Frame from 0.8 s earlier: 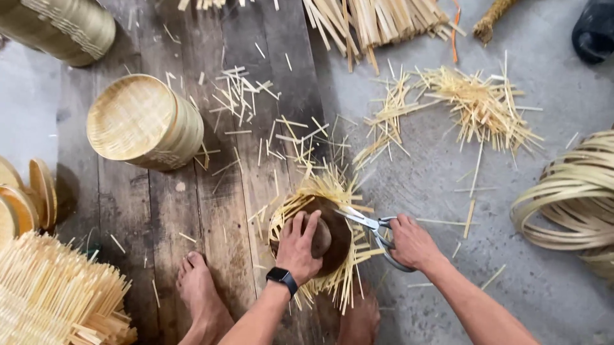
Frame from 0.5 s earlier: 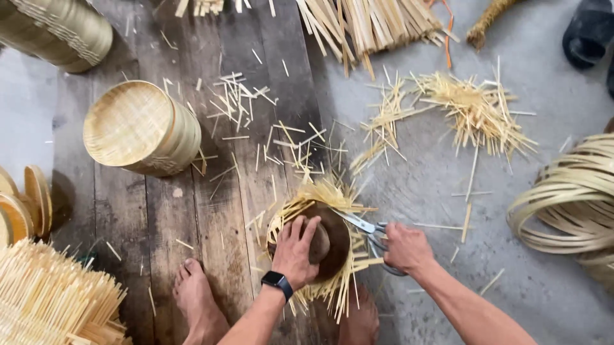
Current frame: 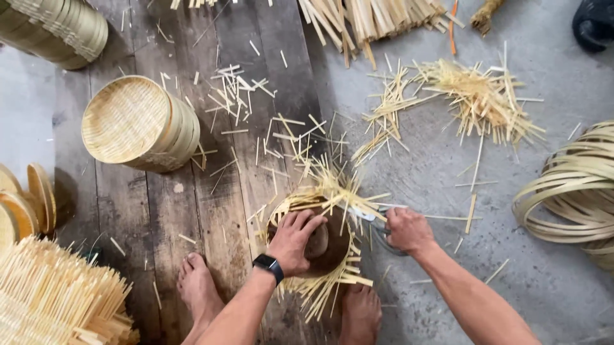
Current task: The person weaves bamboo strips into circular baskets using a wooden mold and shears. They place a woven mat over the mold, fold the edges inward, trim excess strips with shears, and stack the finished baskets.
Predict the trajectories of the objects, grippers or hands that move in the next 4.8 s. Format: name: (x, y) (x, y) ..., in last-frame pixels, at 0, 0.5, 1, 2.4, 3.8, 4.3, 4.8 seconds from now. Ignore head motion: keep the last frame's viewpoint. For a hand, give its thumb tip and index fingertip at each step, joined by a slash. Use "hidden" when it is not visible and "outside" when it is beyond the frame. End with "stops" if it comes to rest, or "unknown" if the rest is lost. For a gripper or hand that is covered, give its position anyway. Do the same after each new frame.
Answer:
metal shears: (377, 221) (369, 214) (370, 216) (364, 219) stops
left hand: (305, 252)/(322, 216) (330, 260)/(303, 210) (327, 246)/(280, 214) (325, 258)/(309, 209) (323, 263)/(317, 217) (323, 264)/(318, 217) (320, 268)/(320, 222)
right hand: (388, 227)/(391, 217) (381, 220)/(388, 213) (384, 222)/(389, 213) (374, 230)/(381, 211) (377, 227)/(378, 212) (375, 219)/(380, 212) (380, 222)/(383, 225)

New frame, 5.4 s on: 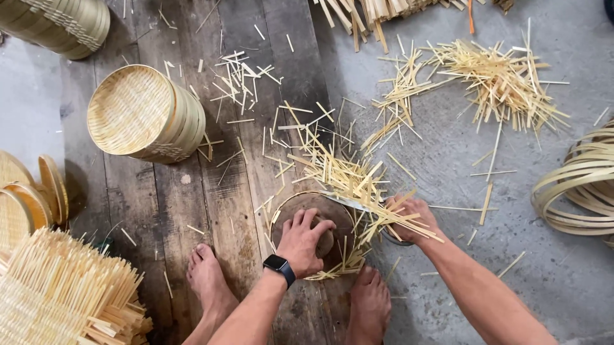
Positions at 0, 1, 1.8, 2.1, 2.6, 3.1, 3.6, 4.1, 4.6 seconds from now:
metal shears: (372, 210) (435, 184) stops
round wooden mold with knob: (316, 233) (316, 237) (316, 237) (316, 237) (318, 228) (325, 227) (352, 235) (421, 235) (423, 234)
round woven bamboo basket: (313, 234) (317, 236) (317, 236) (317, 236) (320, 229) (310, 208) (309, 227) (292, 225) (201, 124)
left hand: (317, 262)/(332, 227) (317, 193)/(309, 187) (277, 220)/(272, 219) (280, 226)/(276, 227) (297, 257)/(302, 255) (287, 249)/(287, 238) (278, 209)/(289, 210) (320, 252)/(309, 210) (206, 179)/(217, 164)
right hand: (389, 216)/(394, 212) (373, 230)/(373, 224) (403, 211)/(408, 203) (356, 245)/(363, 245) (350, 253)/(347, 256) (349, 241)/(367, 207) (363, 246)/(362, 216) (405, 243)/(430, 217) (408, 241)/(431, 217)

